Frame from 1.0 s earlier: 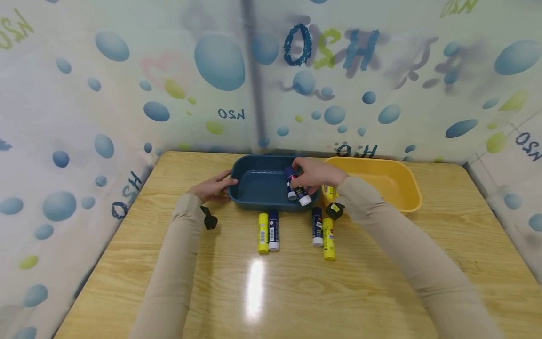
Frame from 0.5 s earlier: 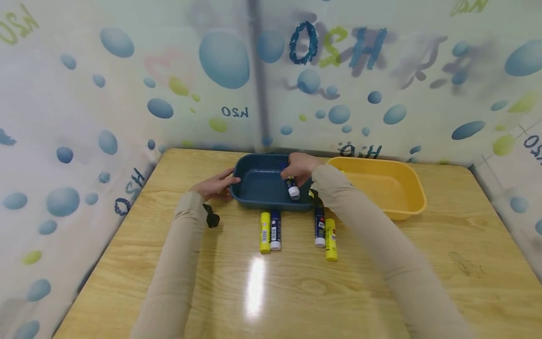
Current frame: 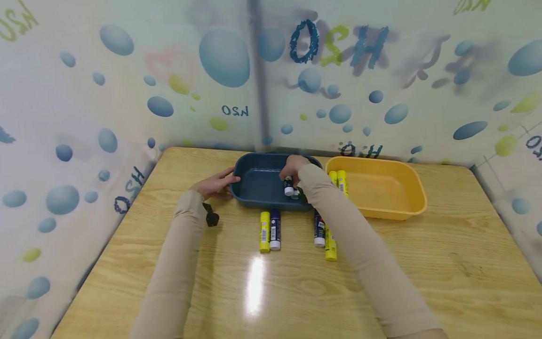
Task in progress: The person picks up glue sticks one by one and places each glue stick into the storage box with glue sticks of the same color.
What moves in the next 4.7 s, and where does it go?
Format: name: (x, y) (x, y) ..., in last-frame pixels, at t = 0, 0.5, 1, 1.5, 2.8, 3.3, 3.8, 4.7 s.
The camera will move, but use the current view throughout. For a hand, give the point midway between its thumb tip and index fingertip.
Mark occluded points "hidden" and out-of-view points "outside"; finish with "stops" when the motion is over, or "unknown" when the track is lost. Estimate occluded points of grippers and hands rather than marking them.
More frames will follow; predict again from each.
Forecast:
right hand: (280, 177) (278, 180) (281, 178) (284, 178) (305, 213) (320, 228) (326, 232) (326, 229)

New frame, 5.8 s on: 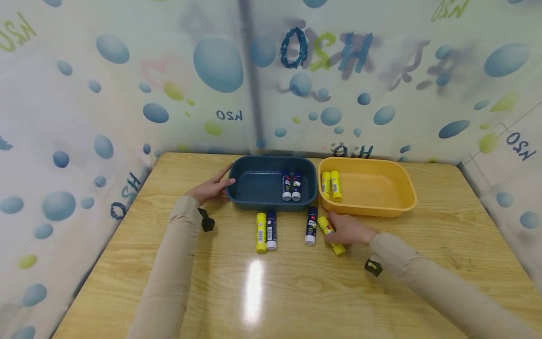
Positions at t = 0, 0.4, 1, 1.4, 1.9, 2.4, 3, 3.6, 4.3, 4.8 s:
yellow glue stick: (331, 235) (331, 235) (332, 236) (333, 236) (338, 222) (346, 196) (356, 173) (351, 179) (347, 184) (346, 187)
right hand: (320, 232) (321, 232) (320, 233) (322, 234) (328, 219) (337, 192) (347, 172) (342, 177) stops

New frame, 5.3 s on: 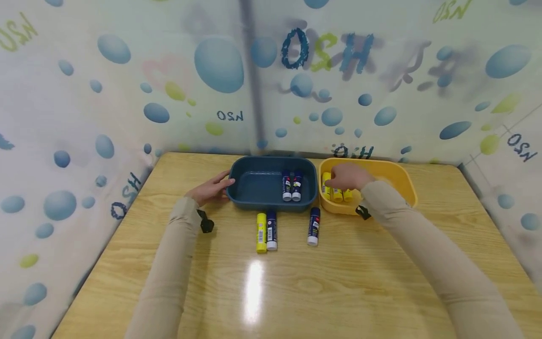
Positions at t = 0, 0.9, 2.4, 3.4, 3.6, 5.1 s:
dark blue glue stick: (313, 227) (313, 227) (318, 233) (310, 230) (307, 228) (295, 183)
right hand: (326, 185) (314, 223) (309, 230) (299, 226) (297, 225) (290, 181)

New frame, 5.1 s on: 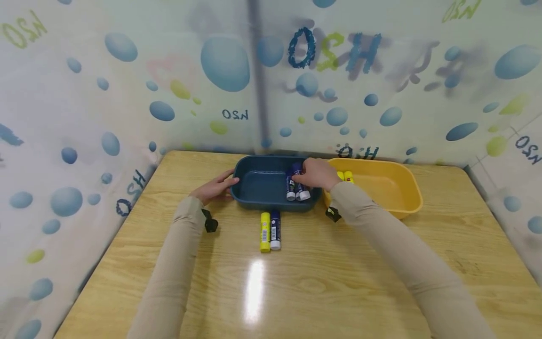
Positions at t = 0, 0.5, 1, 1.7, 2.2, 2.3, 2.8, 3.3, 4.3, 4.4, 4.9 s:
dark blue glue stick: (300, 183) (288, 186) (285, 187) stops
right hand: (295, 181) (282, 178) (278, 180) (279, 177) (278, 182) (275, 184) (267, 200) (266, 222) (274, 232) stops

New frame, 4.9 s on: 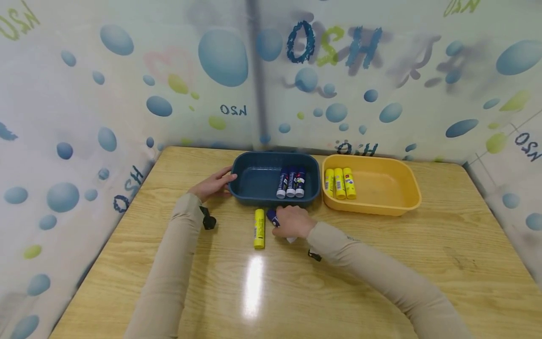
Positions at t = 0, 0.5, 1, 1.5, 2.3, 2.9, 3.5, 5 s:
dark blue glue stick: (280, 225) (275, 224) (271, 218) (271, 214) (273, 184) (274, 171) (277, 177) (276, 185)
right hand: (272, 226) (267, 223) (262, 217) (263, 214) (265, 185) (266, 172) (270, 173) (272, 174)

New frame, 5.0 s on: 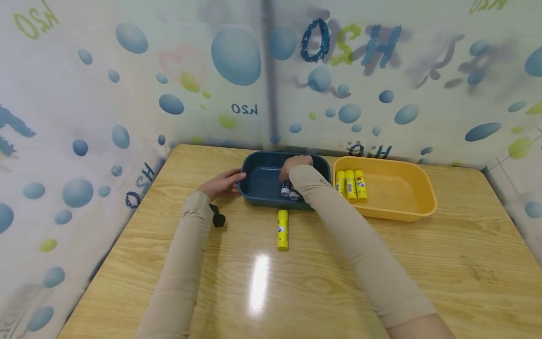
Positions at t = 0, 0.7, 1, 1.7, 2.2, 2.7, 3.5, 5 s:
yellow glue stick: (283, 230) (283, 230) (283, 230) (283, 230) (283, 239) (286, 233) (289, 233) (342, 230)
right hand: (281, 174) (285, 175) (284, 181) (278, 217) (276, 230) (279, 231) (281, 234) (331, 229)

